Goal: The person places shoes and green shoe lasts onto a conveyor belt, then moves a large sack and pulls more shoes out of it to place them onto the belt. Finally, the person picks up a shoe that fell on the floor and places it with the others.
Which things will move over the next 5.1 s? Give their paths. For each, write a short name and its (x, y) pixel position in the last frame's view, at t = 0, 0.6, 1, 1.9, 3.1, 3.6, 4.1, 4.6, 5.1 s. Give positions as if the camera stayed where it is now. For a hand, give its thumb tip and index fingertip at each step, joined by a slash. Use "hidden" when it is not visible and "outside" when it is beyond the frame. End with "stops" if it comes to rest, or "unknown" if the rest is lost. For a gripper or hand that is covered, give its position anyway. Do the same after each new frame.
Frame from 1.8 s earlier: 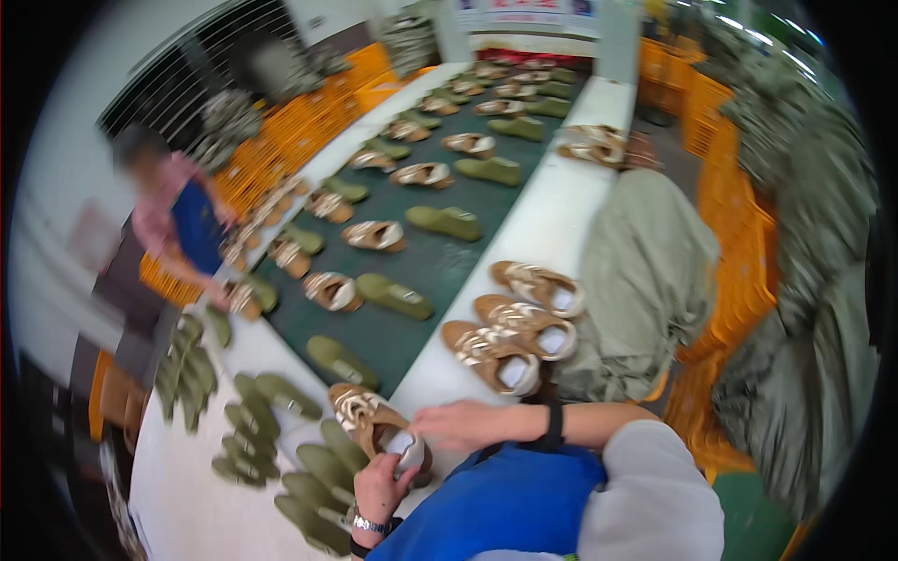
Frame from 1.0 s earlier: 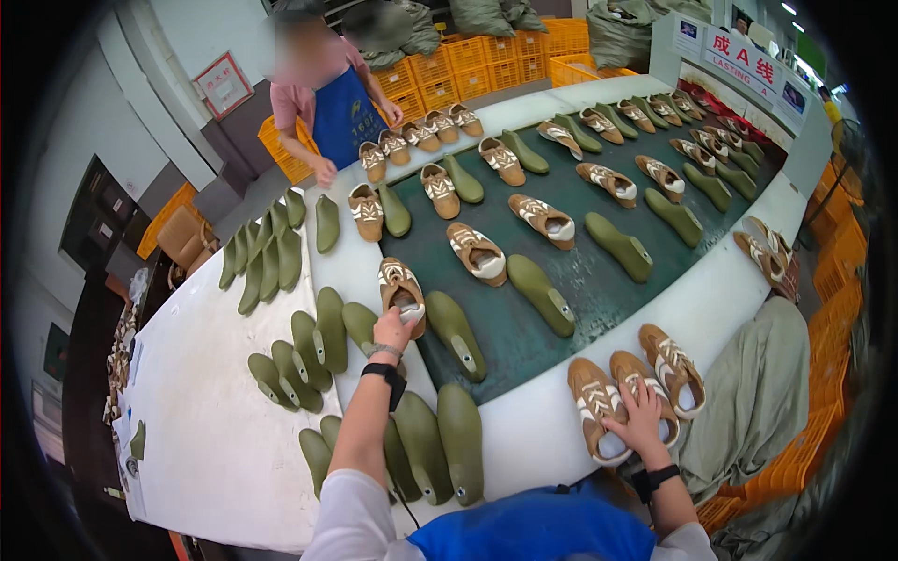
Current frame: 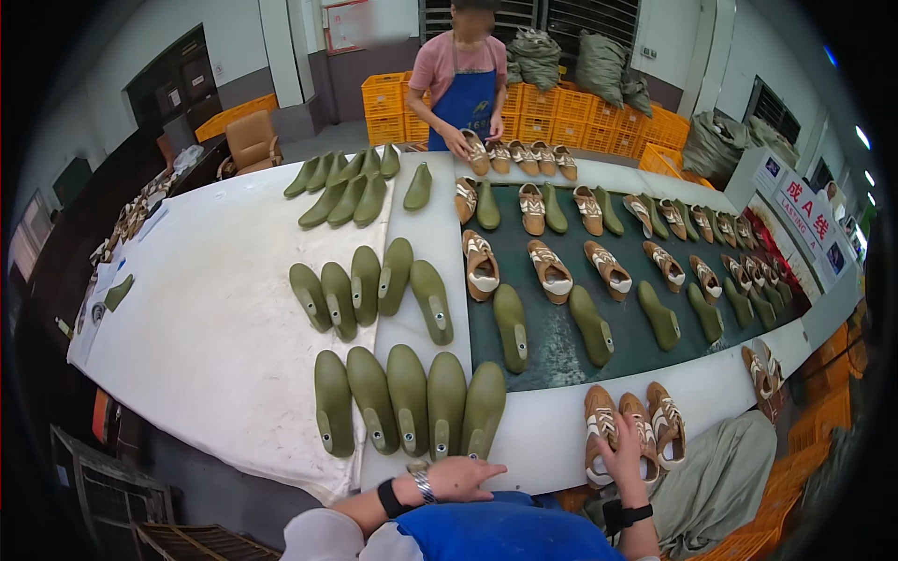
left hand: (489, 496)/(504, 467) (474, 519)/(487, 494) (599, 520)/(623, 504) (621, 528)/(650, 514) (705, 525)/(719, 498) (727, 499)/(733, 483) unknown
right hand: (600, 445)/(619, 418) (623, 519)/(631, 509) outside (686, 519)/(692, 526) (681, 534)/(674, 531) (807, 442)/(806, 438) unknown

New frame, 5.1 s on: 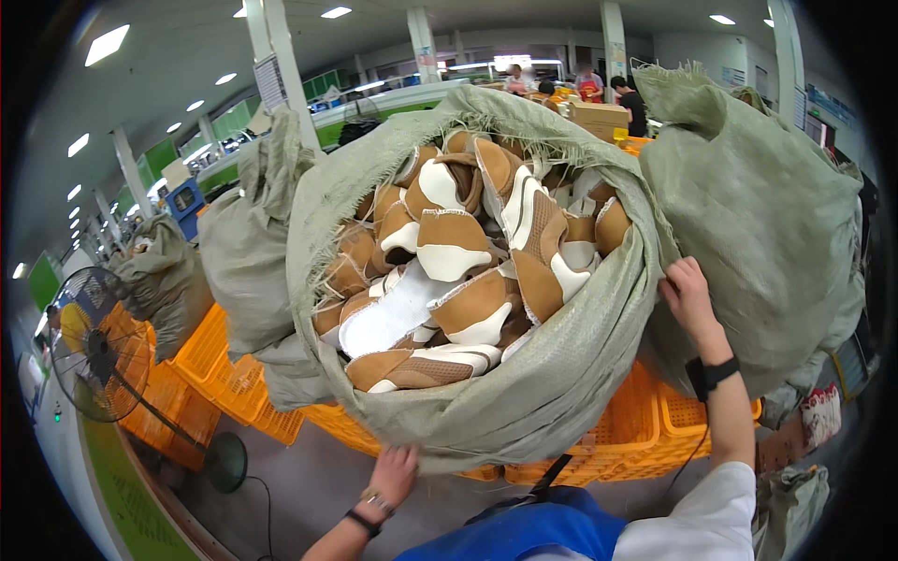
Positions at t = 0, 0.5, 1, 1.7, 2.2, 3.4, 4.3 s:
large grey-green woven sack of shoes: (477, 288) (468, 287) (468, 287) (468, 287) (484, 285) (482, 259) (482, 259)
brown and white sneaker: (533, 236) (533, 236) (582, 166) (505, 151) (537, 258) (523, 174) (560, 199)
brown and white sneaker: (442, 188) (442, 188) (442, 188) (442, 188) (442, 188) (452, 181) (478, 195)
left hand: (406, 467)/(410, 453) (237, 387)/(238, 365) (465, 215)/(472, 218) (463, 92)/(502, 125) (322, 173)/(301, 152) (430, 213)/(421, 144) (442, 232)/(454, 154)
right hand: (665, 282)/(670, 279) (681, 203)/(681, 207) (656, 216)/(602, 174) (548, 127)/(513, 127) (562, 240)/(538, 258) (528, 162)/(518, 197) (547, 214)/(530, 217)

